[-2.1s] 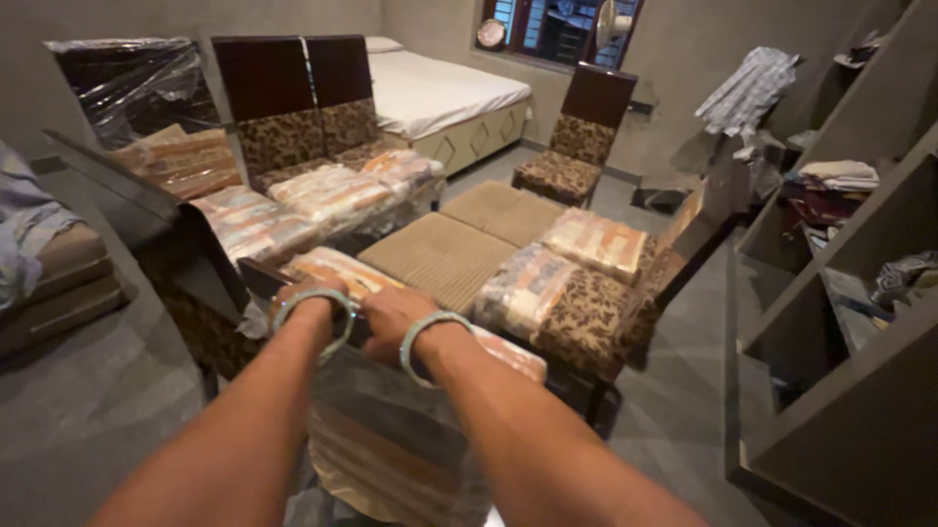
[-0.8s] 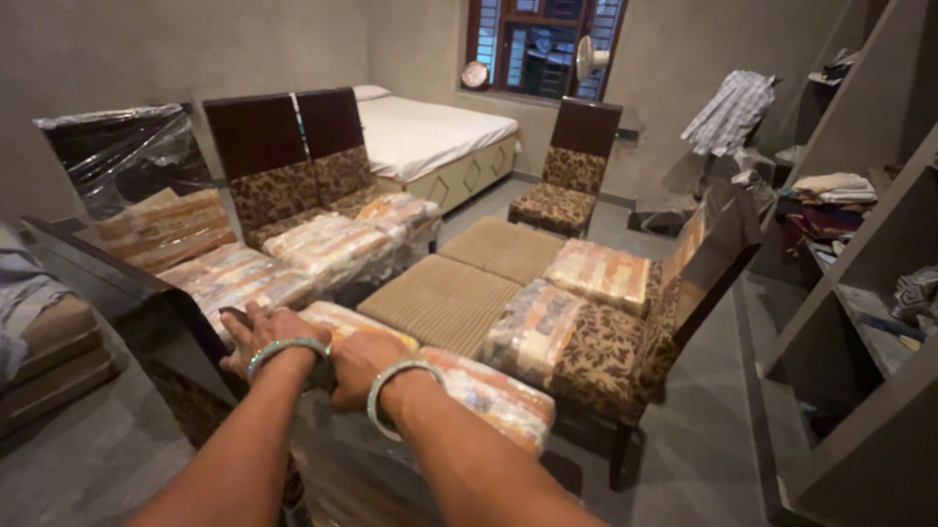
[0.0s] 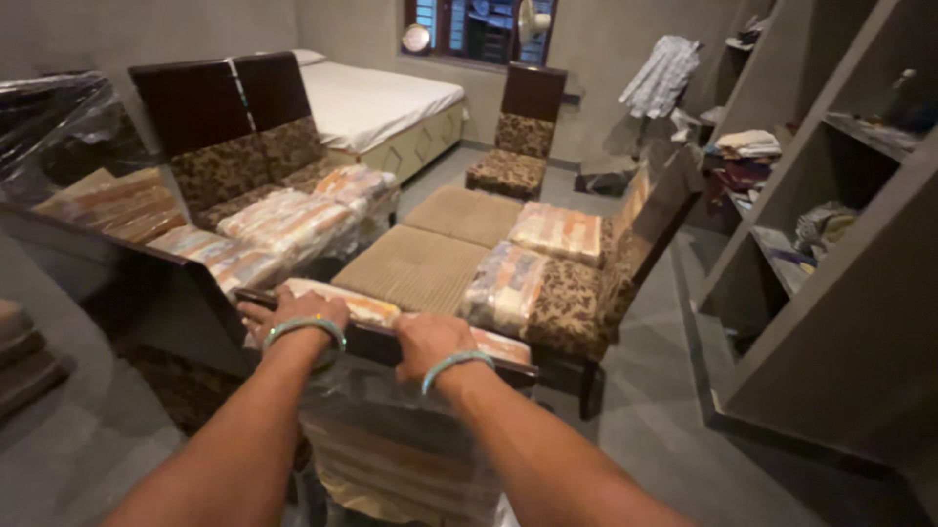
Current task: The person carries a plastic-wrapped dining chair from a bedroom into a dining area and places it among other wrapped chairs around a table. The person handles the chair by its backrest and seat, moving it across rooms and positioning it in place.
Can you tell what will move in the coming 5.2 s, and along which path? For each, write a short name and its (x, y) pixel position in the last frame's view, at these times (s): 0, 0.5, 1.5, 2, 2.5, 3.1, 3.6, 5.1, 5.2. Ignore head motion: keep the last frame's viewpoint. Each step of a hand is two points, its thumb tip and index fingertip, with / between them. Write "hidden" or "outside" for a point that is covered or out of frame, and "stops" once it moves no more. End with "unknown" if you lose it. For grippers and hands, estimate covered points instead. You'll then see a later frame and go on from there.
fully plastic-wrapped dining chair: (396, 439) (393, 435) (351, 403) (355, 418) (474, 327) stops
floral dining chair with half-wrapped seat: (579, 300) (579, 300) (579, 300) (579, 300) (579, 300) (579, 300) (579, 300) (623, 268) (623, 268)
left hand: (331, 299)/(306, 298) (331, 299)/(313, 309) (322, 284)/(303, 275) (353, 338)/(324, 298) (391, 306)/(375, 282) (477, 245)/(468, 235) (534, 220)/(522, 214) (658, 214)/(638, 215) (652, 216)/(637, 217)
right hand: (407, 369)/(410, 343) (398, 359)/(403, 332) (369, 333)/(386, 312) (370, 363)/(366, 320) (475, 338)/(452, 295) (544, 262)/(525, 238) (588, 226)/(574, 211) (645, 197)/(641, 202) (645, 199)/(639, 203)

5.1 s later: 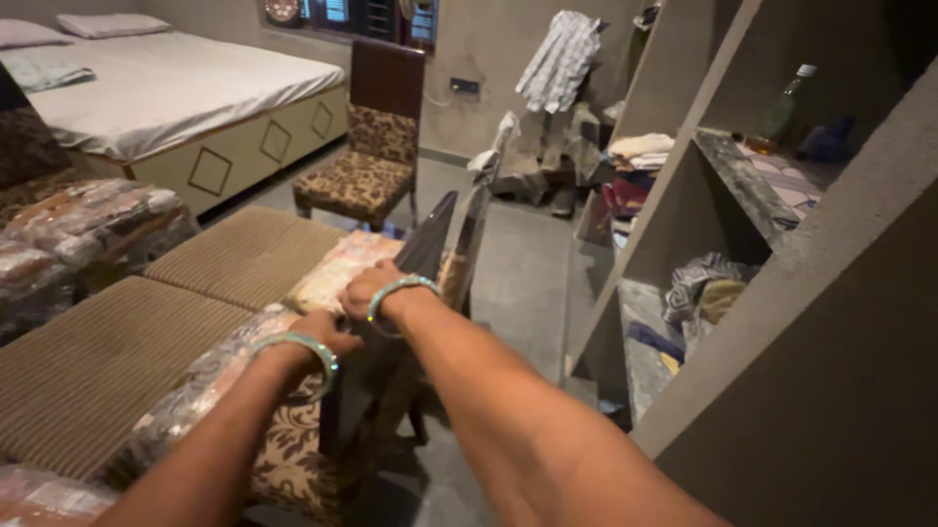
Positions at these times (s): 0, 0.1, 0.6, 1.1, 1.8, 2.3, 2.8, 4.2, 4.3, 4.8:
floral dining chair with half-wrapped seat: (344, 410) (346, 409) (360, 401) (364, 390) (361, 423) (354, 424) (330, 410) stops
left hand: (358, 341)/(342, 332) (357, 339)/(344, 335) (360, 346)/(335, 329) (348, 352)/(313, 347) (356, 408)/(332, 406) (347, 401)/(330, 402) (363, 313)/(332, 327) (475, 153)/(445, 149) (483, 156)/(450, 149) (491, 153)/(465, 146)
right hand: (344, 305)/(354, 305) (345, 307)/(351, 308) (344, 305)/(342, 305) (369, 315)/(349, 308) (373, 358)/(358, 351) (378, 358)/(357, 361) (396, 307)/(358, 316) (467, 154)/(459, 154) (469, 154)/(464, 154) (490, 144)/(486, 144)

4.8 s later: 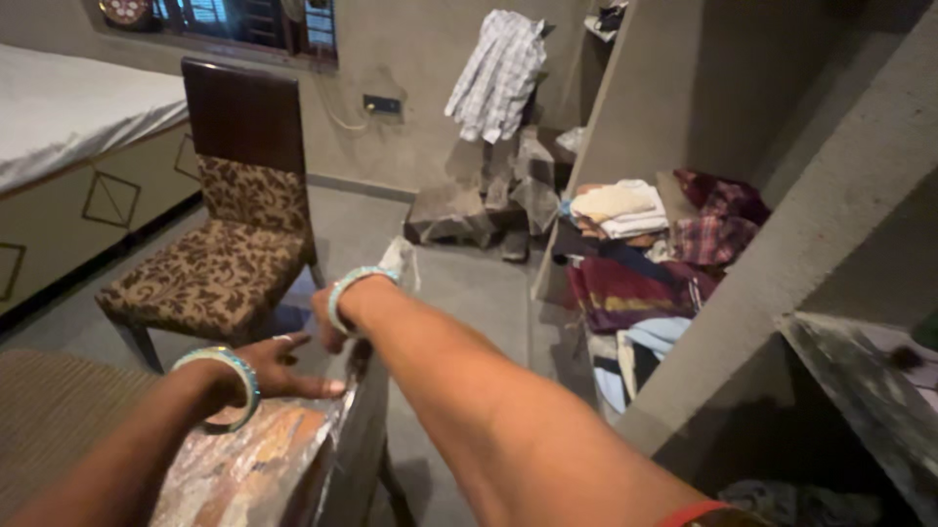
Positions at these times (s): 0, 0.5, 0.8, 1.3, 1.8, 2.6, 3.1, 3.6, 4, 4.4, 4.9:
fully plastic-wrapped dining chair: (315, 461) (315, 461) (315, 461) (315, 461) (315, 461) (315, 461) (315, 461) (353, 392) (356, 372) (357, 371) (374, 349)
left hand: (337, 394)/(301, 336) (378, 317)/(351, 296) (383, 286)/(365, 285) (321, 273)/(310, 274) (253, 270)/(207, 269) (263, 334)/(212, 384) (329, 403)/(264, 457) (331, 387)/(340, 493) (337, 387)/(356, 452) (347, 410)/(366, 467) (374, 397)/(394, 452)
right hand: (343, 351)/(343, 334) (379, 279)/(376, 271) (369, 245)/(366, 241) (337, 223)/(334, 222) (280, 240)/(269, 239) (272, 308)/(250, 329) (380, 343)/(351, 384) (416, 333)/(366, 358) (412, 321)/(359, 338) (410, 333)/(367, 353) (420, 316)/(383, 341)

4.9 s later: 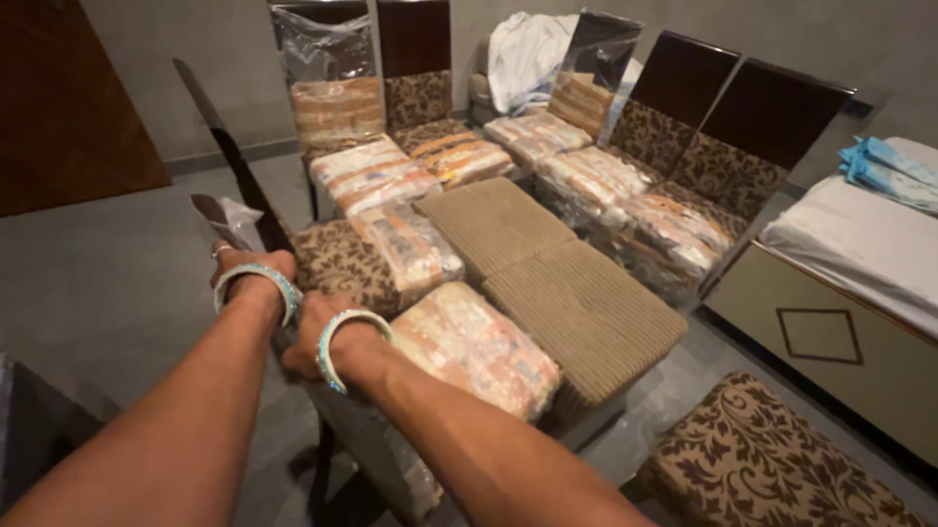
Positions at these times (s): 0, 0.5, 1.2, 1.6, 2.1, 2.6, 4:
fully plastic-wrapped dining chair: (403, 425) (391, 378) (389, 358) (388, 349) (398, 367) (660, 445) (660, 445)
left hand: (276, 269)/(229, 251) (297, 224)/(242, 213) (314, 207)/(260, 201) (313, 222)/(248, 191) (319, 247)/(242, 216) (469, 308)/(409, 261) outside
right hand: (297, 363)/(319, 319) (291, 300)/(313, 276) (292, 277)/(315, 251) (292, 272)/(313, 247) (293, 305)/(303, 273) (532, 346)/(523, 300) outside

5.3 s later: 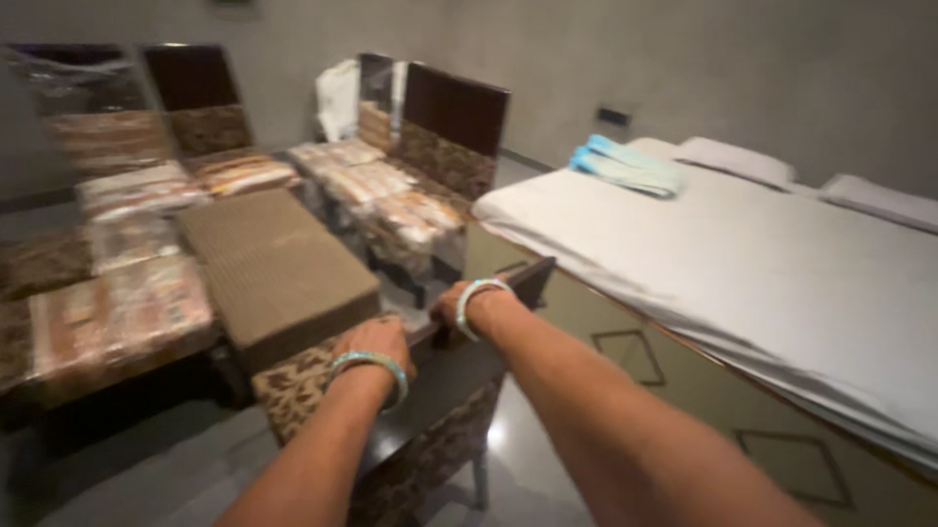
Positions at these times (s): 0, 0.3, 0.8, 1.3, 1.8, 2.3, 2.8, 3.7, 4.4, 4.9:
unwrapped floral dining chair: (418, 410) (423, 394) (415, 416) (392, 386) (375, 365) (370, 358) (367, 352) (371, 348) (359, 347) (350, 350)
left hand: (407, 357)/(399, 334) (411, 381)/(383, 355) (403, 380)/(368, 356) (367, 333)/(338, 313) (350, 303)/(323, 288) (344, 293)/(316, 281) (344, 292)/(313, 278) (373, 271)/(319, 287) (348, 258)/(318, 283) (339, 259)/(310, 262)
right hand: (449, 344)/(439, 320) (451, 349)/(430, 333) (451, 346)/(417, 322) (416, 306)/(394, 287) (398, 281)/(378, 264) (389, 276)/(371, 258) (387, 275)/(377, 260) (388, 279)/(386, 262) (365, 263)/(375, 263) (369, 244)/(362, 260)

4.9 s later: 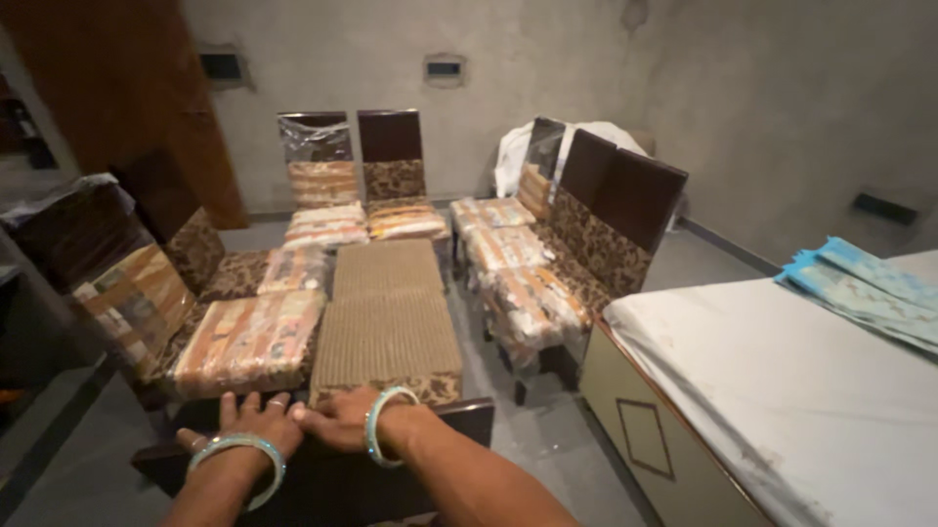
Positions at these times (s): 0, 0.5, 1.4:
left hand: (299, 404)/(282, 391) (372, 388)/(342, 351) (477, 295)/(460, 266)
right hand: (296, 418)/(317, 418) (379, 387)/(387, 386) (496, 269)/(503, 278)

